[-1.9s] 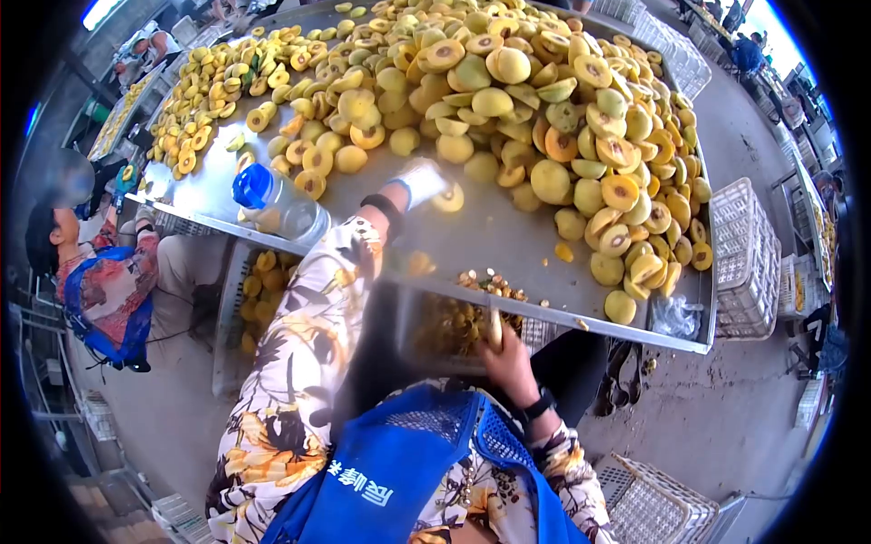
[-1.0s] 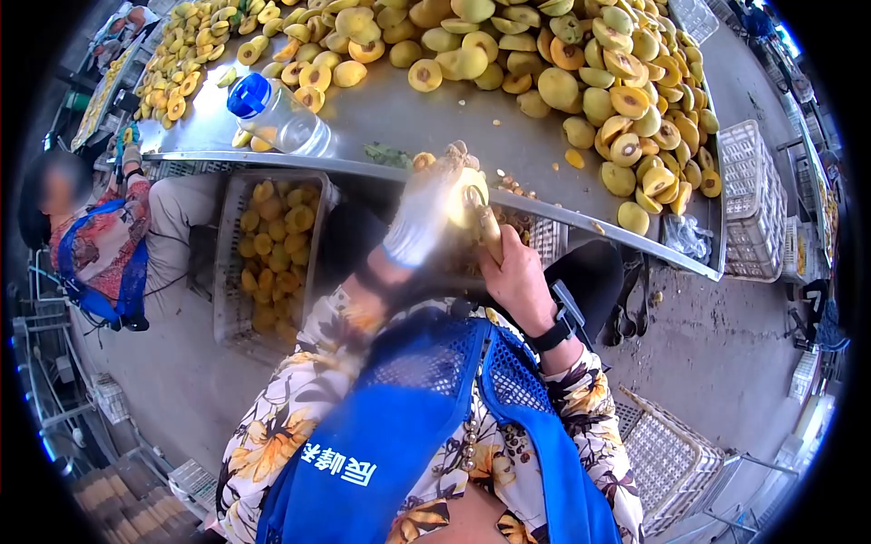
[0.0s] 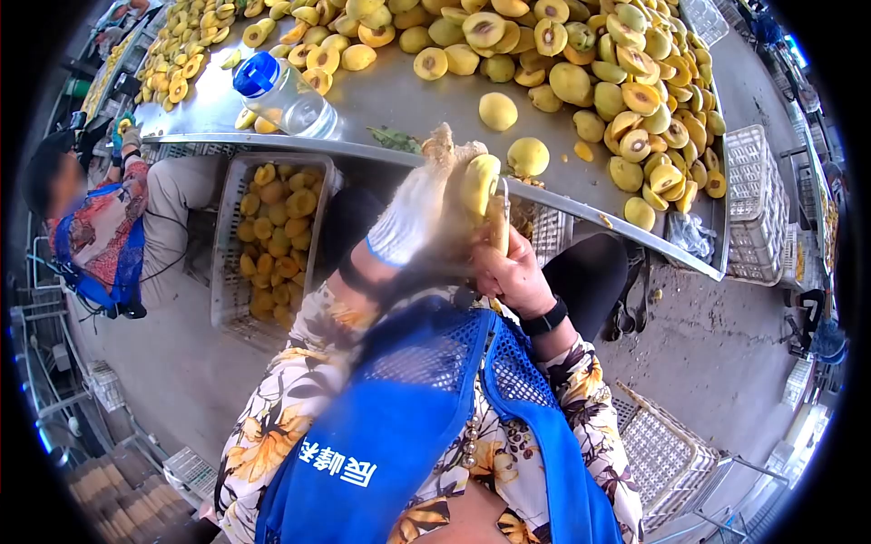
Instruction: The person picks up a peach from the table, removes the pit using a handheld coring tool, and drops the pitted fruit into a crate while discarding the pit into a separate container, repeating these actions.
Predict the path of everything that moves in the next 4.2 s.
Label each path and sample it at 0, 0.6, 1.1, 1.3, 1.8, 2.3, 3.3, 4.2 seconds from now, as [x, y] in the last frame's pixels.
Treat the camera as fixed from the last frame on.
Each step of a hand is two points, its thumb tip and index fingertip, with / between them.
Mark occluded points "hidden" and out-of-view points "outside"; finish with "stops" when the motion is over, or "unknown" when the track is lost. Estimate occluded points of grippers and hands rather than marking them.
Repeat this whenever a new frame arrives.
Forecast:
wooden-handled coring tool: [499, 220] [479, 220] [474, 218] [469, 227] [467, 236] [462, 233] [509, 201] [476, 203]
yellow peach half: [479, 185] [484, 180] [481, 181] [477, 189] [478, 197] [473, 199] [441, 171] [337, 194]
left hand: [477, 177]/[484, 154] [477, 147]/[485, 155] [476, 146]/[484, 156] [471, 148]/[481, 161] [478, 171]/[485, 164] [472, 167]/[476, 177] [408, 145]/[437, 143] [328, 167]/[337, 168]
right hand: [479, 250]/[476, 238] [466, 244]/[474, 228] [462, 243]/[462, 232] [458, 248]/[458, 236] [452, 259]/[453, 247] [447, 269]/[445, 258] [479, 227]/[481, 220] [452, 220]/[460, 209]

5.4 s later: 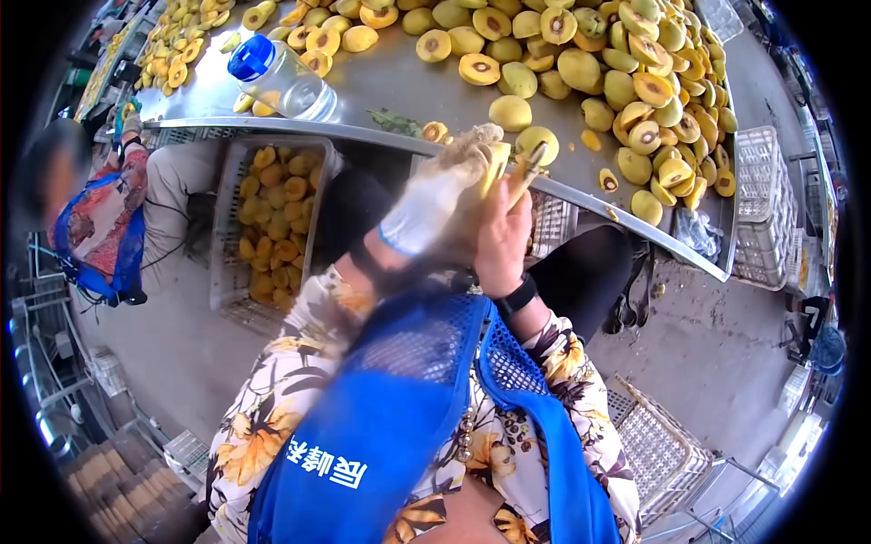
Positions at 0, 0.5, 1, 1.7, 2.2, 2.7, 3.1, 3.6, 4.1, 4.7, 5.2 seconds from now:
wooden-handled coring tool: [521, 178] [474, 201] [468, 229] [468, 230] [464, 235] [457, 235] [482, 242] [457, 218] [459, 256] [430, 222] [440, 187]
yellow peach half: [494, 166] [455, 172] [453, 190] [469, 192] [474, 194] [464, 196] [450, 177] [442, 175] [447, 180] [421, 196] [372, 202]
left hand: [476, 158]/[490, 133] [425, 128]/[458, 134] [455, 158]/[475, 159] [456, 159]/[474, 163] [472, 179]/[475, 153] [466, 157]/[473, 166] [437, 140]/[467, 150] [408, 131]/[441, 133] [414, 140]/[445, 140] [384, 157]/[402, 163] [330, 156]/[351, 167]
right hand: [500, 182]/[492, 179] [464, 227]/[476, 212] [459, 247]/[474, 237] [446, 259]/[448, 250] [447, 264]/[444, 252] [439, 271]/[438, 258] [468, 282]/[463, 270] [447, 243]/[456, 232] [459, 279]/[455, 271] [440, 234]/[446, 228] [427, 206]/[445, 187]

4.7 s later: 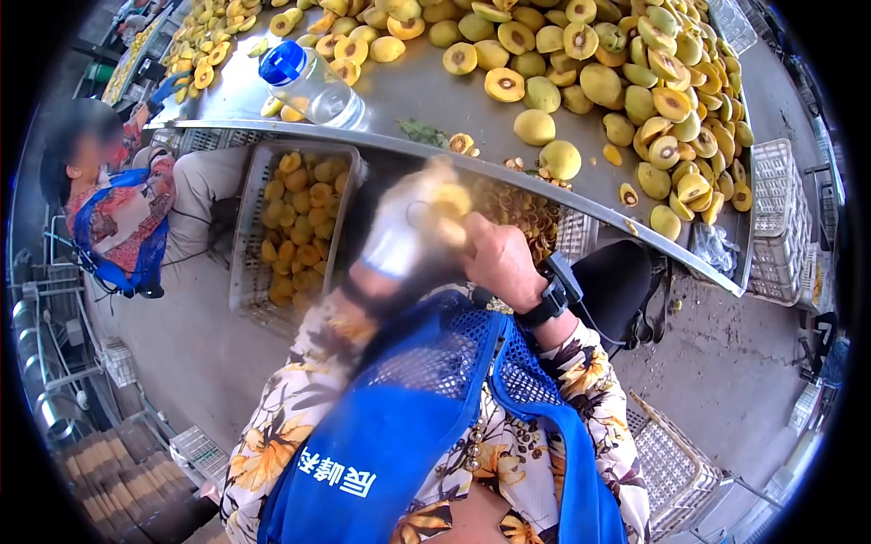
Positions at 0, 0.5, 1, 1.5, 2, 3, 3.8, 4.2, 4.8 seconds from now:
wooden-handled coring tool: [456, 233] [467, 199] [534, 219] [571, 177] [533, 185] [506, 214] [495, 217] [486, 227] [497, 240]
yellow peach half: [448, 207] [400, 211] hidden hidden hidden hidden hidden hidden hidden
yellow peach half: [505, 84] [505, 84] [505, 84] [528, 100] [491, 164] [502, 172] [494, 178] [500, 192] [448, 171]
left hand: [413, 168]/[430, 174] [360, 165]/[380, 176] [487, 76]/[470, 63] [530, 97]/[521, 94] [472, 136]/[496, 145] [488, 144]/[501, 146] [484, 140]/[494, 148] [498, 152]/[505, 156] [428, 132]/[450, 150]
right hand: [465, 245]/[472, 239] [454, 217]/[472, 199] [518, 237]/[527, 232] [550, 187]/[569, 174] [515, 197]/[532, 192] [495, 237]/[498, 221] [483, 233]/[483, 225] [471, 248]/[472, 235] [486, 281]/[482, 269]

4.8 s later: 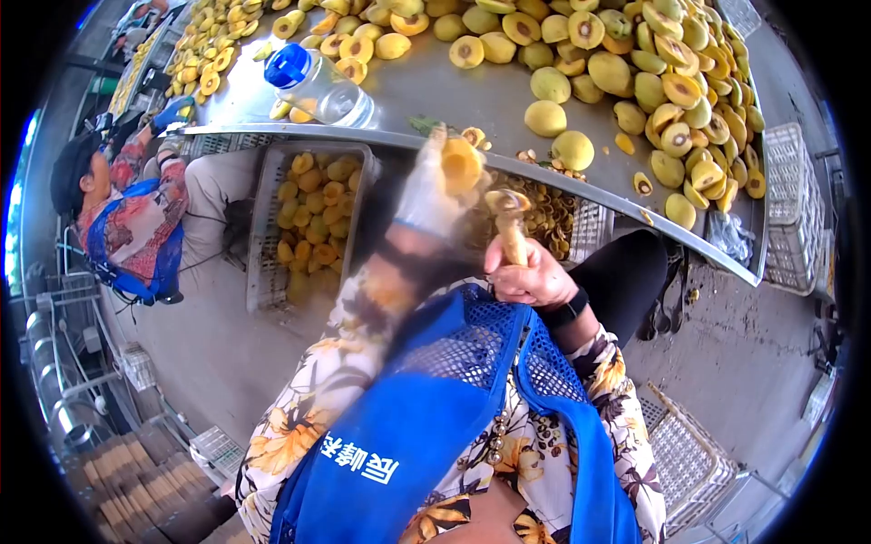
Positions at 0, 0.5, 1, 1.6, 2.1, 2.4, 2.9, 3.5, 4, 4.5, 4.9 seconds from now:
wooden-handled coring tool: [512, 234] [514, 234] [587, 209] [515, 197] [523, 217] [520, 223] [517, 230] [507, 227] [517, 223] [548, 218] [533, 220]
yellow peach half: [467, 52] [467, 52] [509, 65] [503, 165] [521, 180] [517, 183] [514, 194] [514, 188] [519, 187] [485, 167] hidden
left hand: [438, 128]/[460, 145] [396, 91]/[380, 83] [520, 98]/[521, 67] [485, 134]/[510, 137] [524, 171]/[522, 154] [517, 165]/[524, 161] [522, 178]/[532, 170] [516, 174]/[514, 163] [506, 156]/[519, 164] [439, 121]/[482, 136] [400, 126]/[390, 122]
right hand: [502, 276]/[498, 264] [512, 252]/[524, 245] [564, 219]/[569, 209] [501, 219]/[513, 206] [509, 236]/[525, 234] [509, 241]/[524, 236] [515, 249]/[522, 236] [491, 252]/[490, 248] [509, 255]/[503, 257] [522, 239]/[524, 231] [522, 236]/[527, 229]

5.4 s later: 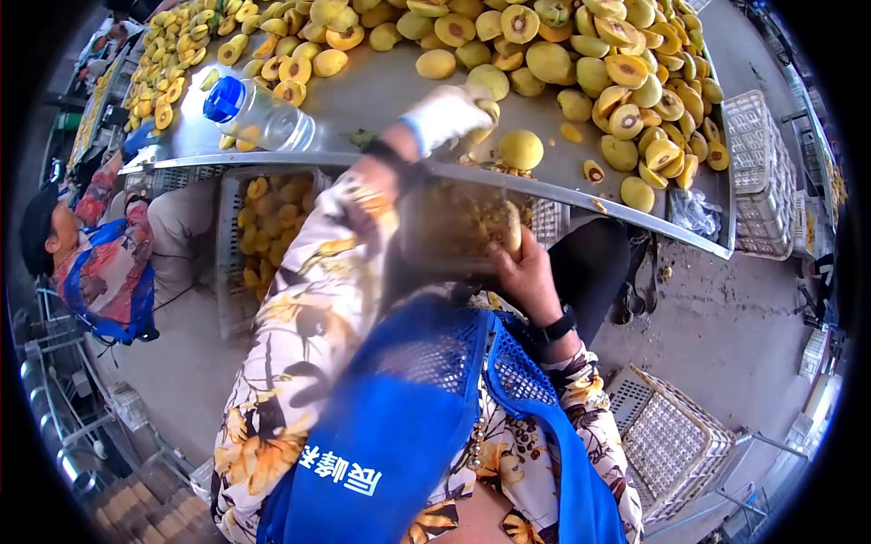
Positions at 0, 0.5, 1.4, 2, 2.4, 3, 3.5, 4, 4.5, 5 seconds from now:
wooden-handled coring tool: [512, 227] [460, 203] [426, 271] [457, 218] [451, 235] [442, 240] [443, 242] [431, 263] [478, 261] [470, 222]
yellow peach half: [480, 120] [445, 177] [439, 193] [444, 186] [442, 198] [441, 200] [451, 204] [328, 195] hidden hidden
yellow peach half: [520, 150] [520, 150] [520, 150] [520, 150] [520, 150] [520, 150] [520, 150] [520, 150] [530, 157] [430, 178]
left hand: [483, 115]/[491, 105] [411, 151]/[435, 151] [420, 159]/[442, 168] [440, 187]/[441, 166] [431, 193]/[442, 167] [432, 168]/[443, 171] [434, 180]/[447, 177] [309, 167]/[327, 173] [540, 167]/[534, 144] [439, 173]/[439, 149]
right hand: [492, 243]/[499, 230] [453, 228]/[468, 216] [424, 277]/[419, 257] [449, 241]/[466, 239] [448, 257]/[455, 244] [428, 269]/[427, 260] [426, 274]/[427, 264] [428, 288]/[431, 279] [473, 284]/[487, 279] [467, 247]/[476, 232]

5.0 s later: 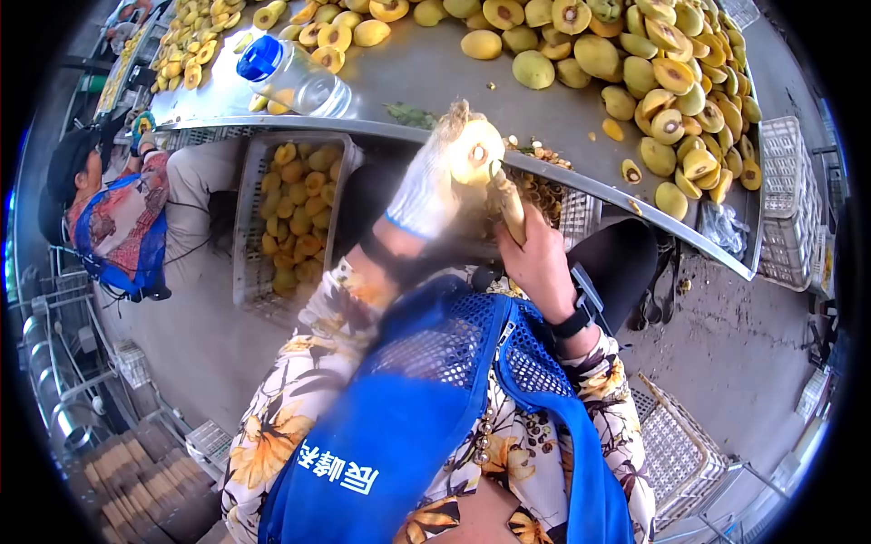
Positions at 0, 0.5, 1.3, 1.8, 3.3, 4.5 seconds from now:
wooden-handled coring tool: [509, 204] [494, 208] [482, 231] [480, 232] [519, 179] [518, 172]
yellow peach half: [475, 152] [482, 166] [488, 191] [492, 194] [473, 173] hidden
yellow peach half: [533, 69] [533, 69] [533, 69] [533, 69] [533, 69] [478, 111]
left hand: [485, 148]/[487, 124] [469, 152]/[485, 143] [483, 164]/[493, 163] [493, 164]/[501, 163] [458, 175]/[478, 165] [457, 76]/[480, 83]
right hand: [503, 228]/[513, 215] [486, 234]/[499, 226] [469, 258]/[474, 240] [465, 273]/[461, 261] [494, 197]/[499, 184] [508, 196]/[523, 185]

